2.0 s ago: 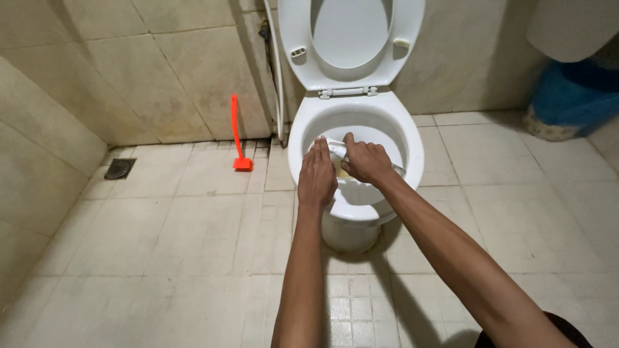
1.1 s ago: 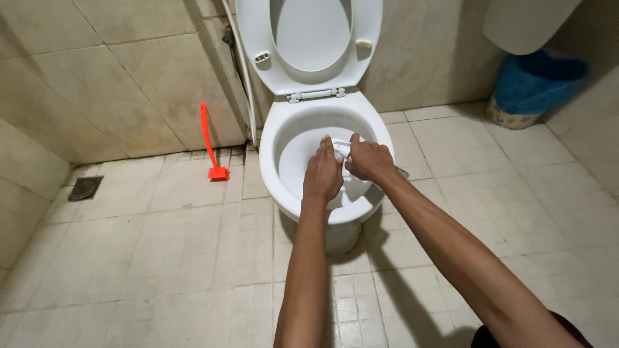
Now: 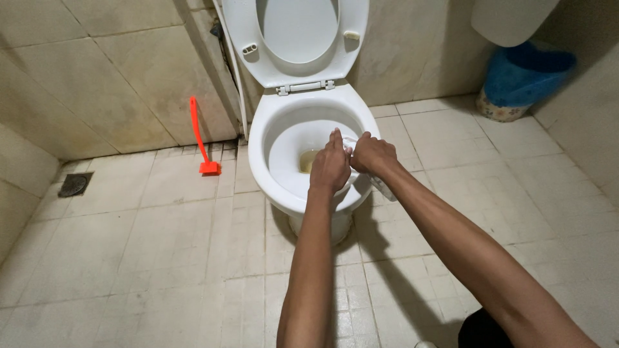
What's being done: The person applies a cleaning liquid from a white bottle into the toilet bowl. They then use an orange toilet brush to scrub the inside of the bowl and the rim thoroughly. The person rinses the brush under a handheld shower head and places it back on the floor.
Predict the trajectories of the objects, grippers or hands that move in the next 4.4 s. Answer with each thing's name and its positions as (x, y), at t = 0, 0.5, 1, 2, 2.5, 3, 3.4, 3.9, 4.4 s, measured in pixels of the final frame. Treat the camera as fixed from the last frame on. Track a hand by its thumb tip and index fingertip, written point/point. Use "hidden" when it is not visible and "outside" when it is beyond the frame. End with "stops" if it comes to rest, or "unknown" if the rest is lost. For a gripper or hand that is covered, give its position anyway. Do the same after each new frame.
clear spray bottle with white trigger: (374, 176) (381, 180) (384, 182) (383, 156) (356, 150) (316, 151) (292, 160) (286, 173) (291, 180)
left hand: (348, 148)/(335, 129) (353, 148)/(342, 132) (351, 154)/(340, 132) (336, 161)/(331, 128) (307, 161)/(301, 126) (269, 163)/(258, 130) (248, 172)/(237, 140) (248, 186)/(233, 157) (244, 195)/(236, 165)
right hand: (352, 157)/(368, 147) (354, 163)/(370, 159) (357, 168)/(373, 148) (354, 158)/(364, 139) (327, 153)/(336, 134) (286, 155)/(293, 137) (263, 165)/(270, 142) (263, 183)/(271, 159) (269, 189)/(277, 168)

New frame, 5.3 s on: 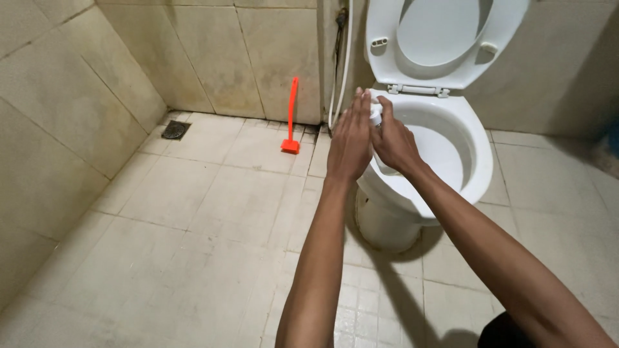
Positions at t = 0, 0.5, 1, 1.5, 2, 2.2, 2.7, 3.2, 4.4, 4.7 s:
left hand: (361, 125)/(365, 91) (368, 56)/(382, 5) outside outside outside outside outside outside outside outside
right hand: (370, 125)/(383, 98) (373, 51)/(376, 35) outside outside outside outside outside outside outside outside

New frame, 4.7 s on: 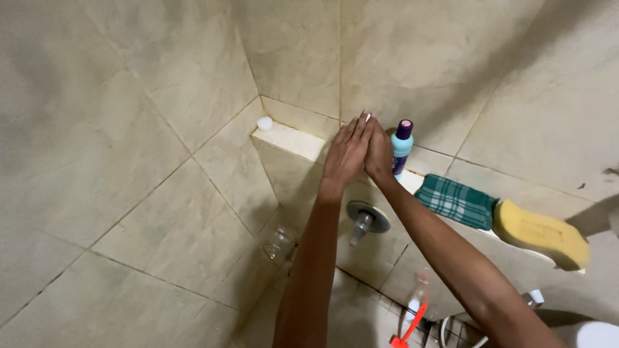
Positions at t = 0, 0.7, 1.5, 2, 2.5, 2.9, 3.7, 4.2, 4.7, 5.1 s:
orange toilet brush: (414, 323) (414, 323) (414, 323) (414, 323) (414, 323) (414, 323) (414, 323) (414, 323) (414, 323) (384, 343)
left hand: (360, 147)/(369, 116) (352, 146)/(347, 124) (373, 197)/(375, 182) (419, 239)/(434, 218) (453, 272)/(474, 250) (465, 284)/(473, 256) (395, 331)/(404, 307) (382, 338)/(385, 320) (376, 335)/(375, 318) (378, 339)/(379, 322)
right hand: (364, 128)/(367, 117) (357, 136)/(378, 119) (364, 172)/(380, 146) (441, 228)/(467, 209) (494, 276)/(521, 259) (501, 293)/(536, 276) (421, 324)/(443, 311) (396, 334)/(407, 322) (382, 333)/(384, 320) (389, 338)/(393, 334)

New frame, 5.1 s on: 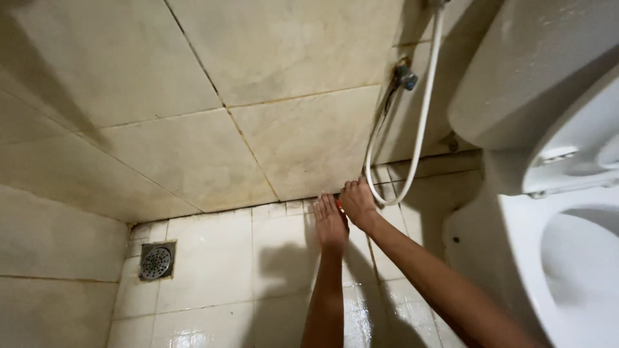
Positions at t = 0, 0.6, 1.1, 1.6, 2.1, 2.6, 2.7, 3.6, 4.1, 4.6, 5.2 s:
orange toilet brush: (340, 206) (432, 179) hidden hidden hidden hidden hidden hidden hidden hidden outside
left hand: (337, 212)/(326, 193) (376, 210)/(367, 166) (493, 238)/(493, 147) outside unknown
right hand: (347, 200)/(350, 192) (390, 206)/(399, 204) (587, 244)/(590, 221) unknown

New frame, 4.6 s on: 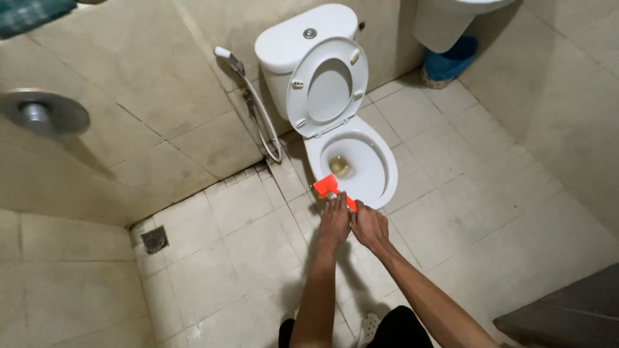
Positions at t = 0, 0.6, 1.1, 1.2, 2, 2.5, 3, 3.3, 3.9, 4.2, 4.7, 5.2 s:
orange toilet brush: (348, 202) (334, 184) (330, 169) (330, 171) (342, 207) (326, 179) (349, 213) (349, 213) (330, 178) (336, 194) (344, 215) (330, 175)
left hand: (350, 212)/(342, 192) (337, 194)/(333, 179) (330, 173)/(328, 159) (332, 179)/(330, 163) (343, 205)/(341, 193) (326, 179)/(322, 164) (346, 217)/(349, 202) (351, 218)/(348, 203) (329, 178)/(326, 163) (334, 197)/(333, 182) (347, 227)/(346, 209) (330, 174)/(327, 161)
right hand: (352, 212)/(356, 204) (338, 197)/(339, 183) (331, 177)/(333, 164) (334, 181)/(335, 168) (348, 216)/(345, 204) (329, 188)/(328, 173) (357, 226)/(354, 212) (356, 226)/(354, 211) (333, 186)/(331, 173) (340, 203)/(338, 189) (354, 232)/(354, 216) (334, 183)/(333, 169)

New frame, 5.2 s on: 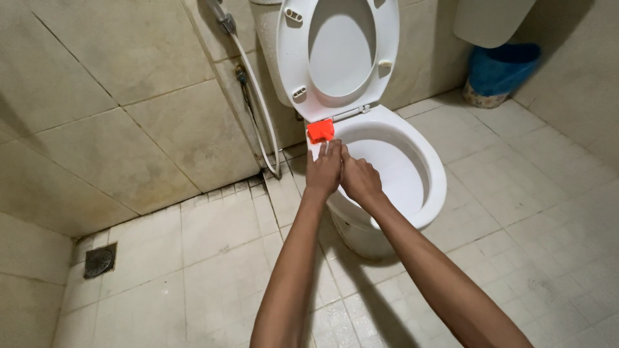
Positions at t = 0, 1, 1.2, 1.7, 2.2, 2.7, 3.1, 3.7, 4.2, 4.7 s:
orange toilet brush: (339, 154) (340, 182) (334, 157) (353, 202) (353, 207) (331, 157) (356, 218) (343, 192) (339, 169) (375, 241)
left hand: (340, 160)/(337, 141) (344, 203)/(344, 177) (336, 169)/(334, 147) (359, 234)/(357, 203) (363, 244)/(362, 211) (334, 169)/(329, 147) (369, 257)/(366, 224) (352, 223)/(349, 195) (345, 190)/(342, 165) (397, 286)/(387, 252)
right hand: (344, 166)/(344, 146) (352, 206)/(352, 182) (338, 172)/(340, 152) (369, 237)/(368, 208) (375, 248)/(374, 216) (338, 172)/(337, 152) (376, 261)/(374, 227) (362, 228)/(362, 199) (350, 195)/(350, 172) (402, 298)/(403, 262)

